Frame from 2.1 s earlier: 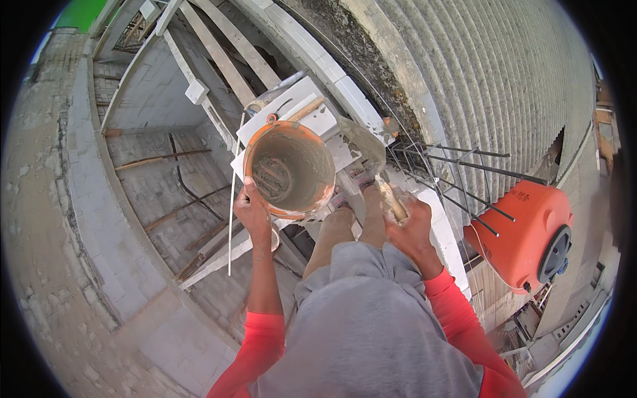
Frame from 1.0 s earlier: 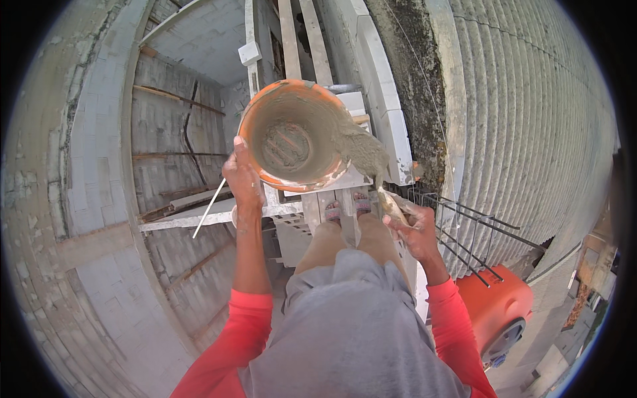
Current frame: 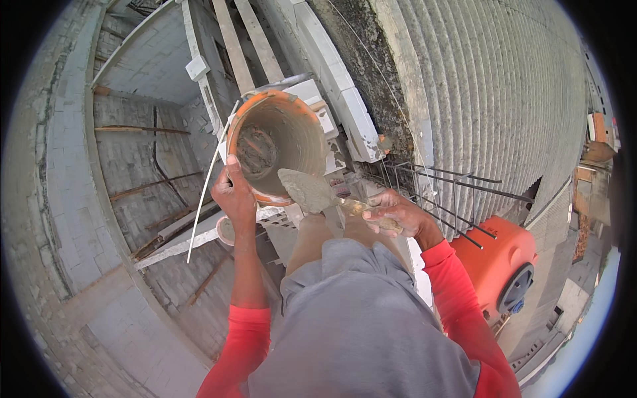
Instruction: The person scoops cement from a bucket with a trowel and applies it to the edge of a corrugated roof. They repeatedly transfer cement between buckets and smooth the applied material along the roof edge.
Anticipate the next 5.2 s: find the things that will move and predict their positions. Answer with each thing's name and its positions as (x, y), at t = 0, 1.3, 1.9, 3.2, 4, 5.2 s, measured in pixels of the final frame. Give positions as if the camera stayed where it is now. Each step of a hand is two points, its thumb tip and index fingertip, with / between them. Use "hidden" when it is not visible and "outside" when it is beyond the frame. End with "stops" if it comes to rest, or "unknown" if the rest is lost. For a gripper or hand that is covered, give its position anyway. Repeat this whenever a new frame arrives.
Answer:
orange bucket: (276, 147) (271, 176) (285, 190) (293, 281) (317, 285) (212, 295)
trowel with wooden handle: (326, 197) (418, 209) (416, 210) hidden (281, 82) (323, 173)
left hand: (231, 157)/(245, 178) (241, 163)/(240, 167) (257, 177)/(254, 182) (295, 300)/(307, 294) (329, 299)/(333, 289) (229, 311)/(233, 298)
right hand: (367, 216)/(369, 223) (420, 236)/(422, 232) (415, 234)/(417, 232) (530, 55)/(523, 50) (348, 107)/(362, 99) (360, 191)/(370, 194)

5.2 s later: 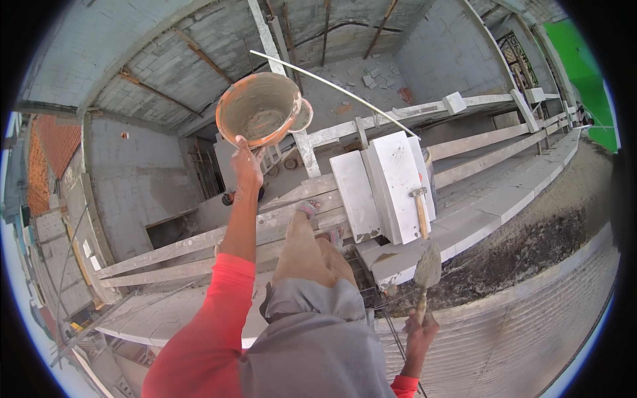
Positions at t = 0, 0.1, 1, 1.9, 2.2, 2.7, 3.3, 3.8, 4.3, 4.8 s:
orange bucket: (259, 110) (289, 71) hidden hidden hidden hidden hidden hidden hidden hidden
trowel with wooden handle: (426, 281) (429, 281) (475, 361) (422, 277) (390, 221) (411, 160) (414, 167) (407, 166) (352, 257) (355, 234)
pink bucket of cement: (300, 115) (300, 115) (300, 115) (300, 115) (300, 115) (300, 115) (298, 121) (332, 185) (366, 223) (361, 224)
left hand: (239, 135)/(249, 137) (266, 92)/(275, 97) (332, 202)/(327, 209) (336, 209)/(334, 212) (298, 206)/(297, 211) (295, 165)/(290, 156) (292, 122)/(287, 120) (321, 177)/(317, 182) (366, 228)/(354, 229) (358, 205)/(351, 210)
right hand: (413, 311)/(411, 318) (414, 313)/(413, 321) (437, 390)/(442, 392) (397, 307)/(395, 310) (373, 243)/(378, 242) (400, 173)/(411, 172) (401, 179)/(412, 177) (395, 176)/(401, 180) (340, 268)/(345, 273) (352, 238)/(352, 243)

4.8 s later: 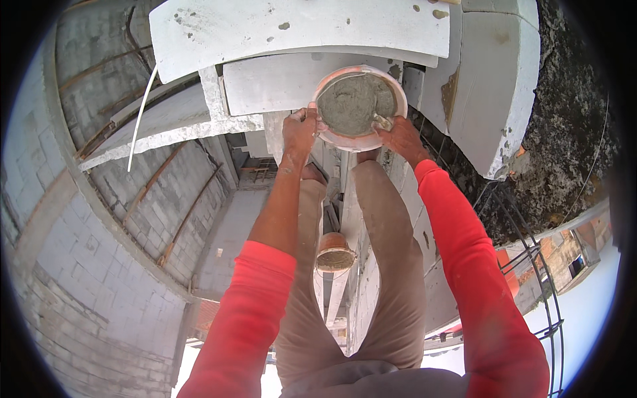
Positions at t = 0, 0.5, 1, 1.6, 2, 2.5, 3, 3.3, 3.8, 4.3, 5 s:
trowel with wooden handle: (376, 116) (380, 153) hidden hidden (510, 342) (482, 290) (468, 270) (470, 272) (477, 278) (483, 267) (482, 270)
left hand: (315, 104)/(320, 120) (295, 203)/(299, 200) (354, 203)/(357, 190) (459, 249)/(455, 236) (443, 258)/(435, 243) (440, 206)/(432, 193) (445, 205)/(434, 202) (408, 216)/(393, 209) (339, 204)/(334, 203) (356, 196)/(346, 191) (333, 201)/(328, 190)
right hand: (379, 129)/(389, 128) (383, 187)/(384, 189) unknown

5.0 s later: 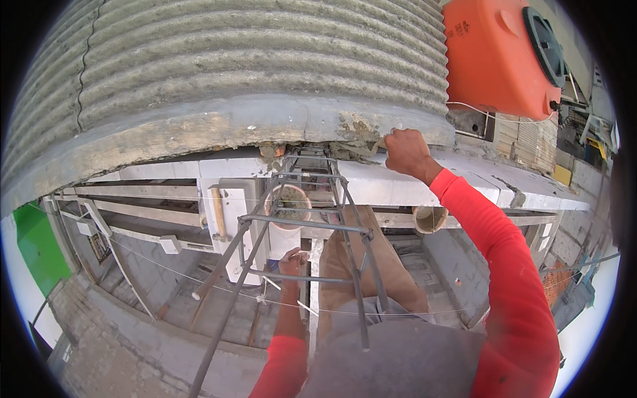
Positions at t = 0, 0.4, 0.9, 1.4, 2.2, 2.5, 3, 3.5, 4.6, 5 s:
trowel with wooden handle: (370, 144) (398, 105) outside (301, 215) (287, 235) (245, 318) (540, 237) (385, 149) (363, 155) (372, 145)
left hand: (298, 253)/(299, 250) (292, 252)/(292, 248) (298, 253)/(298, 248) (345, 264)/(343, 267) (339, 266)/(338, 269) (305, 252)/(303, 247) (298, 216)/(302, 213) (315, 223)/(318, 221) (295, 256)/(298, 254) (287, 252)/(291, 248)
right hand: (393, 154)/(394, 151) (441, 124)/(448, 113) outside (314, 221)/(314, 210) (303, 240)/(304, 230) (272, 331)/(276, 323) (537, 381)/(562, 313) (415, 166)/(422, 157) (387, 176)/(389, 169) (399, 168)/(401, 162)

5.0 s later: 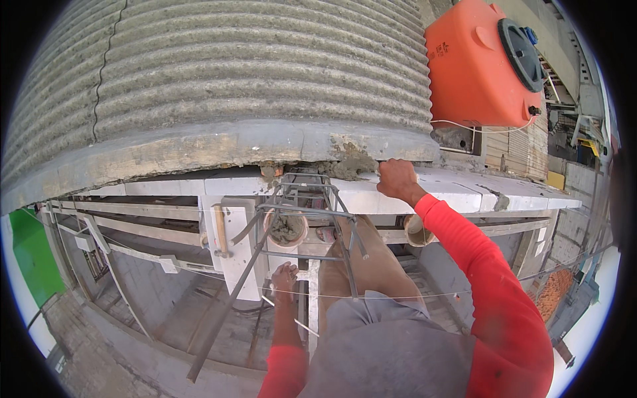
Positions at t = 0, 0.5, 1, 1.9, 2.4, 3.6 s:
trowel with wooden handle: (360, 162) (379, 166) (360, 160) (359, 170) (368, 139) (285, 287)
left hand: (286, 264)/(289, 262) (289, 272)/(292, 269) (289, 268)/(291, 266) (289, 266)/(292, 265) (291, 268)/(291, 266) (323, 274)/(320, 272)
right hand: (385, 181)/(387, 176) (401, 171)/(402, 171) (385, 167)/(390, 159) (380, 172)/(388, 164) (392, 148)/(399, 144) (298, 293)/(307, 279)

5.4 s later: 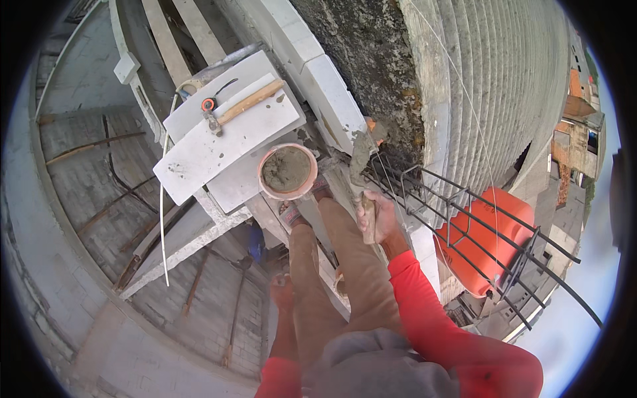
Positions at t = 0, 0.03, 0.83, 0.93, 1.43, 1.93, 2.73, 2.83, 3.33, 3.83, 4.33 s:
trowel with wooden handle: (362, 174) (366, 167) (353, 177) (356, 175) (367, 158) (366, 164) (368, 162) (372, 164) (355, 173) (317, 185) (288, 203)
left hand: (286, 274)/(279, 275) (285, 275)/(278, 275) (277, 270)/(277, 269) (275, 271)/(276, 270) (271, 270)/(272, 269) (272, 266)/(273, 266) (274, 266)/(276, 266) (273, 266)/(275, 266) (276, 261)/(277, 260) (285, 274)/(280, 268) (268, 268)/(265, 262)
right hand: (360, 202)/(355, 208) (366, 188)/(359, 194) (355, 188)/(350, 194) (356, 181)/(351, 188) (354, 178)/(359, 181) (370, 167)/(358, 170) (365, 172)/(359, 177) (372, 173)/(365, 178) (353, 186)/(349, 193) (316, 204)/(324, 201) (309, 233)/(314, 229)

